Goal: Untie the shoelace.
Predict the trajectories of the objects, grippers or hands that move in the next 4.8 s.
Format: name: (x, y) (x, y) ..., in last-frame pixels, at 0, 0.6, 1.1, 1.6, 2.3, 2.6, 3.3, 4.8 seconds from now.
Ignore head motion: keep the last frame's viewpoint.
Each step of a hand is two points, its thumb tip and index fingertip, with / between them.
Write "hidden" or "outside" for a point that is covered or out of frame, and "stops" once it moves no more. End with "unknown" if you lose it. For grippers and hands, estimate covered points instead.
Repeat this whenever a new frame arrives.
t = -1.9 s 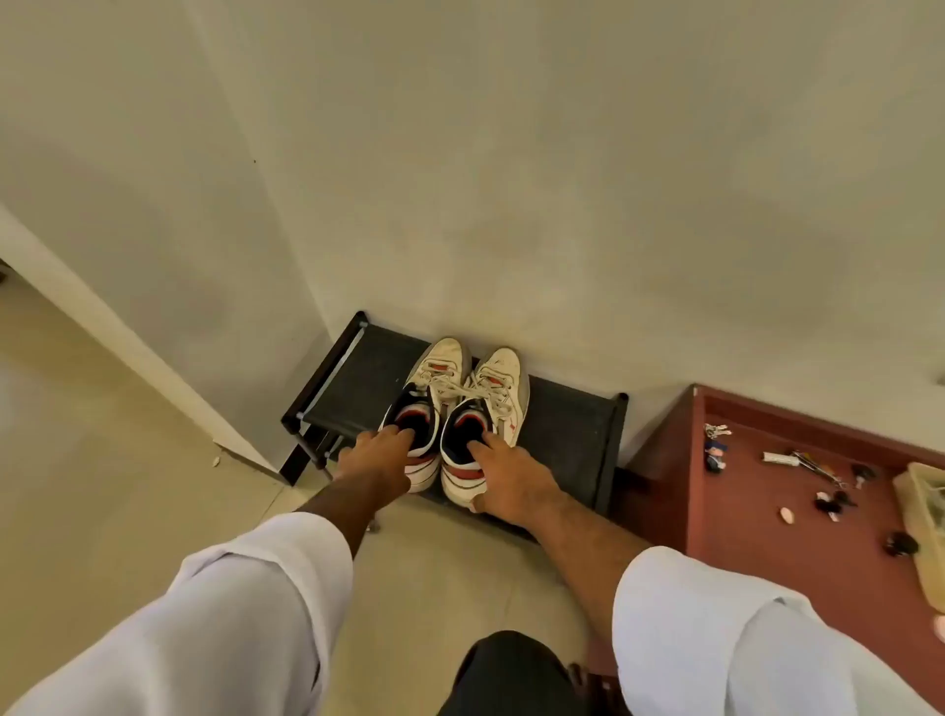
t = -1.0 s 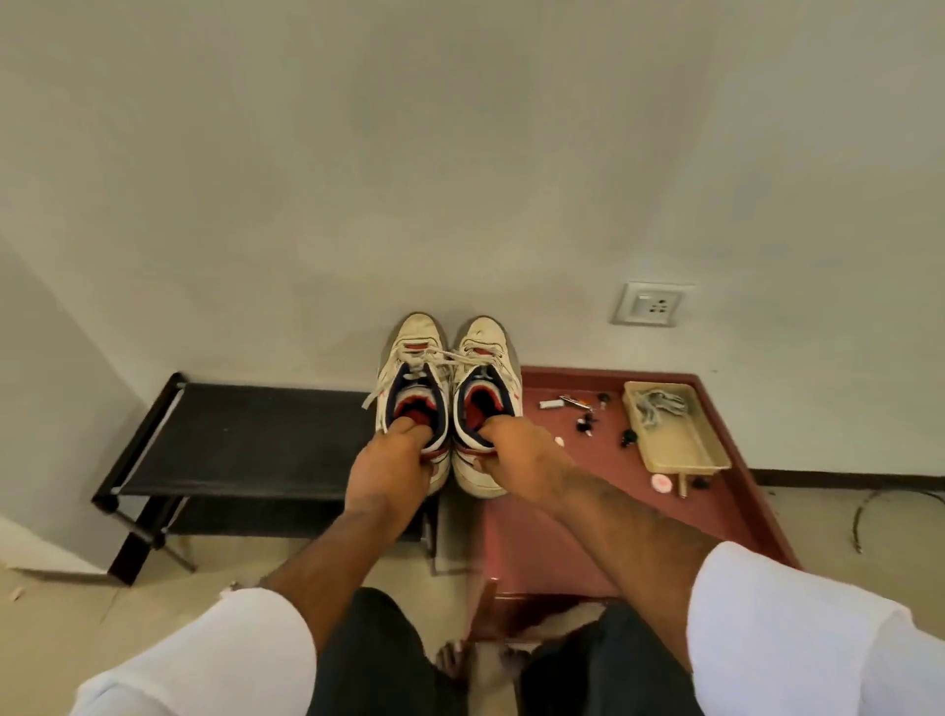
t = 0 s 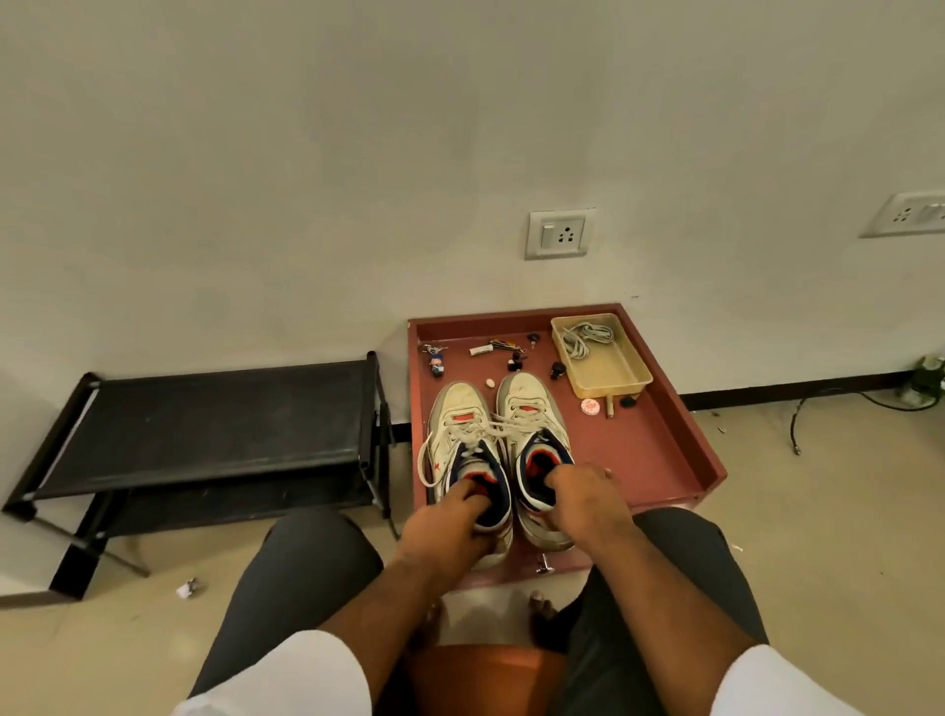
white sneaker with navy and red lining: (536, 453) (549, 436) stops
left hand: (504, 535)/(493, 501) (452, 446)/(464, 434) (442, 412)/(447, 426) (463, 453)/(453, 433) (429, 413)/(435, 406) (415, 414)/(420, 393) (313, 405)/(282, 387) (474, 451)/(468, 436)
right hand: (548, 501)/(546, 486) (500, 422)/(479, 410) (491, 432)/(479, 430) (493, 409)/(491, 417) (495, 430)/(460, 413) (481, 428)/(474, 427) (581, 395)/(605, 355) (482, 452)/(468, 422)

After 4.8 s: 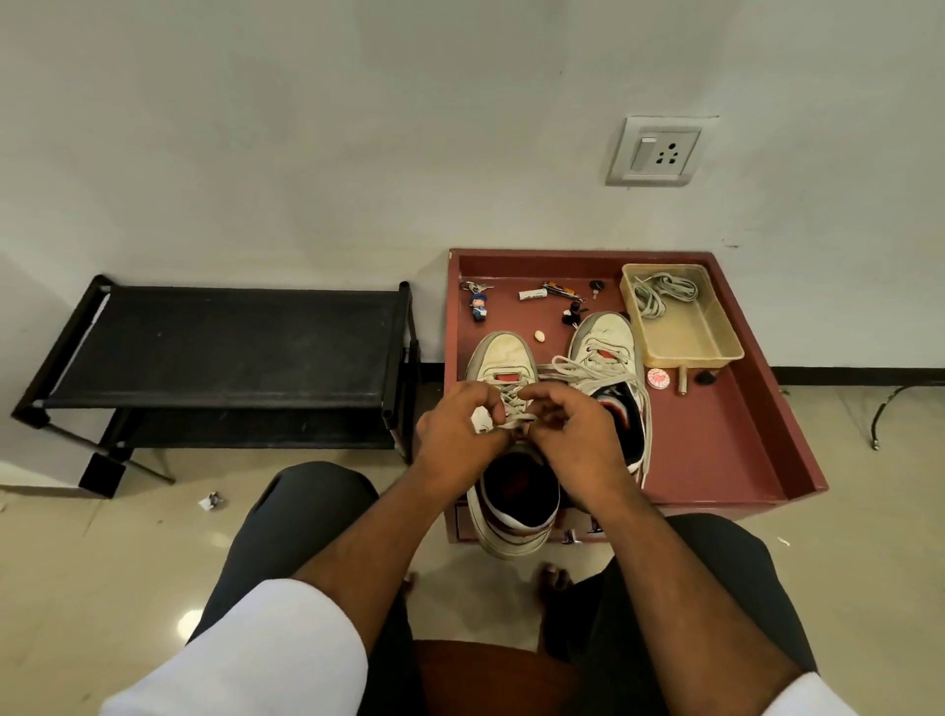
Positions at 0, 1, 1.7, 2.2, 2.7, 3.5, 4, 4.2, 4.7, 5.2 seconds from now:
left hand: (522, 431)/(516, 412) (245, 375)/(191, 355) (480, 426)/(494, 398) (522, 442)/(521, 425) (514, 434)/(518, 413) (479, 383)/(485, 379) (520, 426)/(520, 418) (446, 370)/(448, 366) (499, 407)/(485, 392) (475, 409)/(471, 424)
right hand: (528, 429)/(516, 392) (756, 387)/(801, 368) (548, 412)/(539, 403) (541, 415)/(531, 409) (534, 418)/(527, 411) (525, 422)/(524, 412) (525, 423)/(521, 413) (523, 423)/(522, 415) (508, 434)/(503, 413) (546, 404)/(543, 388)

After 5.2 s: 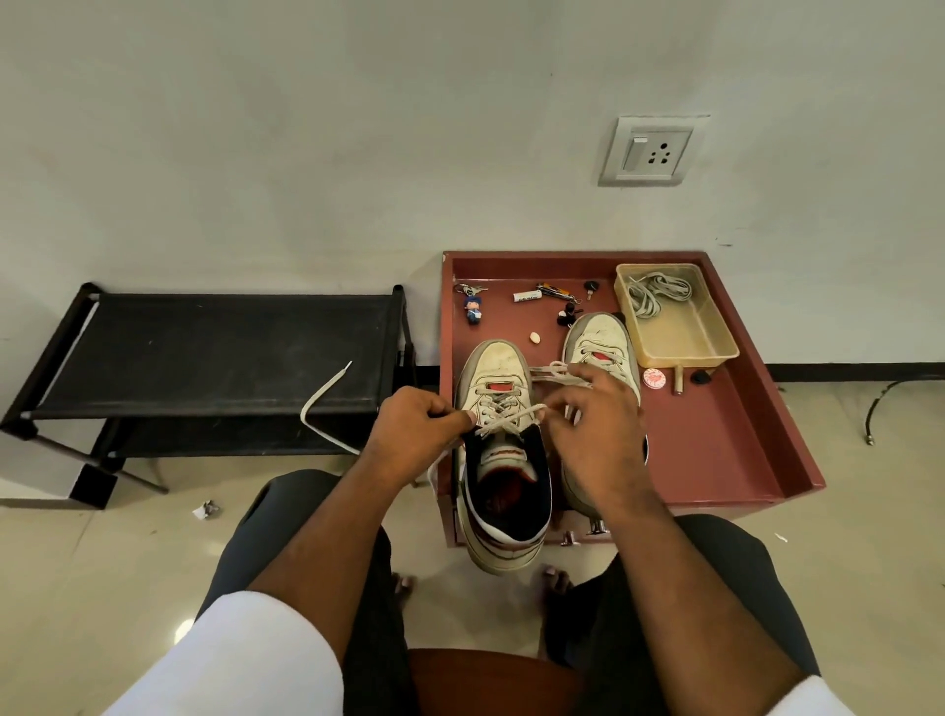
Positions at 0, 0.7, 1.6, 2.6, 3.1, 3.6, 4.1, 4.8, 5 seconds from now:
left hand: (471, 413)/(467, 428) (481, 414)/(472, 428) (485, 413)/(476, 430) (484, 451)/(507, 419) (483, 409)/(478, 413) (496, 418)/(500, 408) (516, 445)/(518, 419) (509, 432)/(511, 405) (515, 438)/(519, 426)
right hand: (542, 407)/(540, 391) (502, 433)/(505, 399) (591, 371)/(594, 365) (538, 451)/(534, 447) (543, 438)/(533, 422) (542, 438)/(526, 424) stops

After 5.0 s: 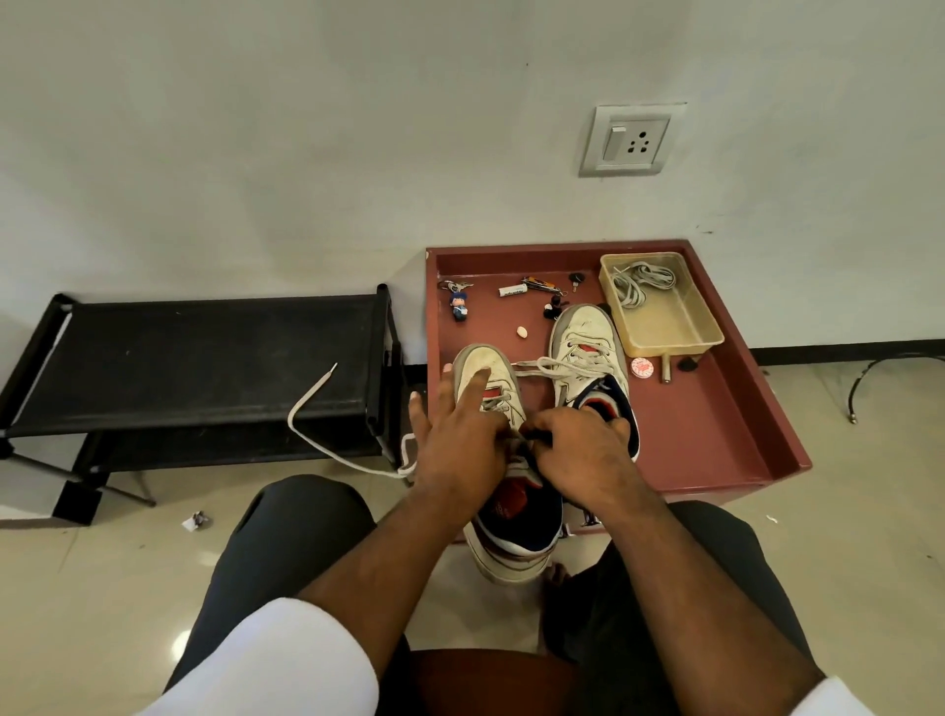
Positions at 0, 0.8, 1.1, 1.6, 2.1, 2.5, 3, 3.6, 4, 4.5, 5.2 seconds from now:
white sneaker with navy and red lining: (499, 459) (494, 467) stops
white shoelace: (503, 416) (490, 425) (483, 429) (484, 429) (495, 430) (499, 425) (488, 431) (485, 433) (492, 438) (491, 432) (494, 430)
left hand: (505, 434)/(509, 421) (458, 452)/(459, 440) (463, 454)/(463, 449) (463, 453)/(464, 448) (465, 455)/(465, 446) (466, 455)/(461, 442) (466, 456)/(466, 444) (469, 454)/(468, 438) (471, 455)/(491, 414) (449, 444)/(467, 430) (483, 439)/(474, 442)
right hand: (533, 433)/(518, 423) (528, 435)/(518, 437) (498, 458)/(489, 435) (505, 428)/(499, 394) (540, 409)/(544, 374) (577, 373)/(582, 365) (503, 412)/(502, 410) (493, 449)/(497, 448) (569, 379)/(603, 341) (528, 444)/(523, 445) (515, 447)/(515, 443)

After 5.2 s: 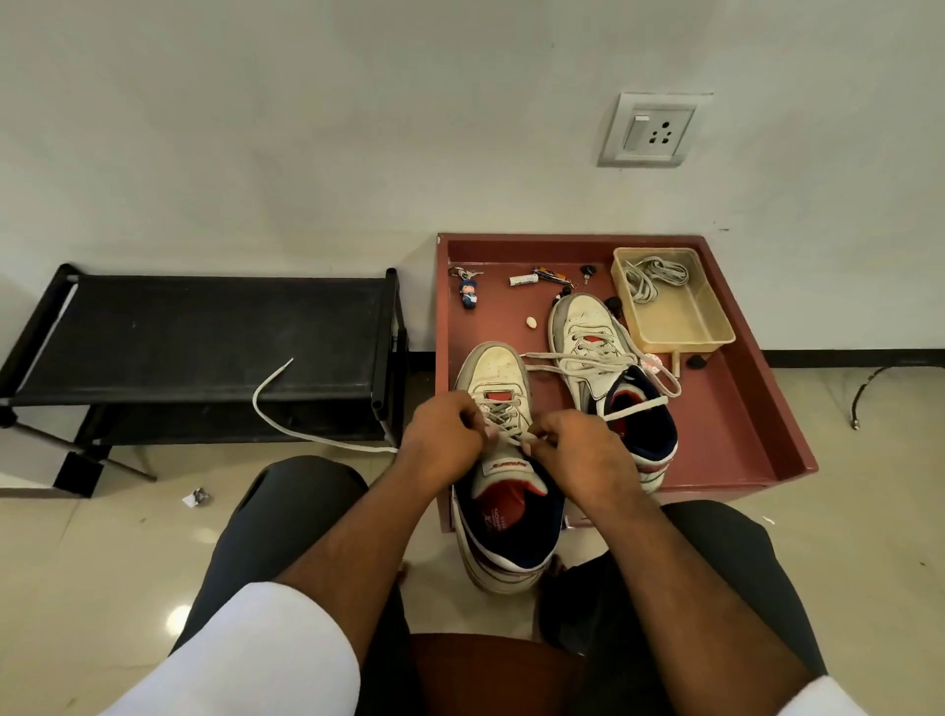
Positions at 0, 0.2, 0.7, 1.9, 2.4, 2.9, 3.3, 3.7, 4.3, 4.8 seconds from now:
white shoelace: (502, 419) (503, 418) (500, 418) (507, 418) (475, 415) (507, 414) (494, 414) (465, 414) (508, 415) (470, 420)
left hand: (490, 428)/(481, 430) (496, 423)/(493, 414) (479, 407)/(478, 396) (494, 427)/(500, 418) (383, 363)/(367, 355) (495, 424)/(504, 414) (450, 383)/(457, 378) (317, 336)/(302, 319) (499, 429)/(504, 421) (344, 344)/(303, 318)

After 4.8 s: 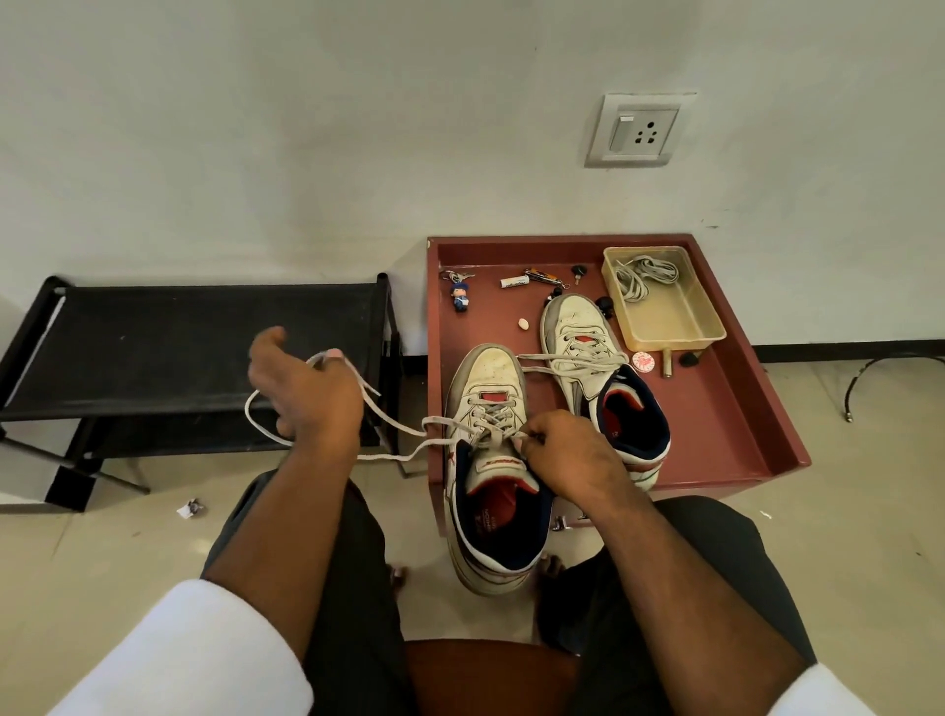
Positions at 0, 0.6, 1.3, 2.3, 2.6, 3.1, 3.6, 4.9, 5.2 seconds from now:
white shoelace: (464, 424) (484, 421) (491, 419) (488, 417) (492, 417) (499, 421) (490, 416) (506, 421) (505, 421)
left hand: (335, 351)/(292, 325) (460, 433)/(464, 430) (465, 435)/(464, 431) (464, 437)/(466, 431) (464, 436)/(464, 431) (465, 434)/(465, 429) (464, 435)/(468, 431) (465, 436)/(494, 402) (482, 429)/(493, 412)
right hand: (518, 437)/(515, 439) (509, 440)/(497, 431) (518, 423)/(512, 423) (504, 425)/(500, 416) (513, 428)/(512, 434) (537, 398)/(553, 348) (518, 411)/(518, 414) (573, 410)/(569, 410) (526, 409)/(525, 419)

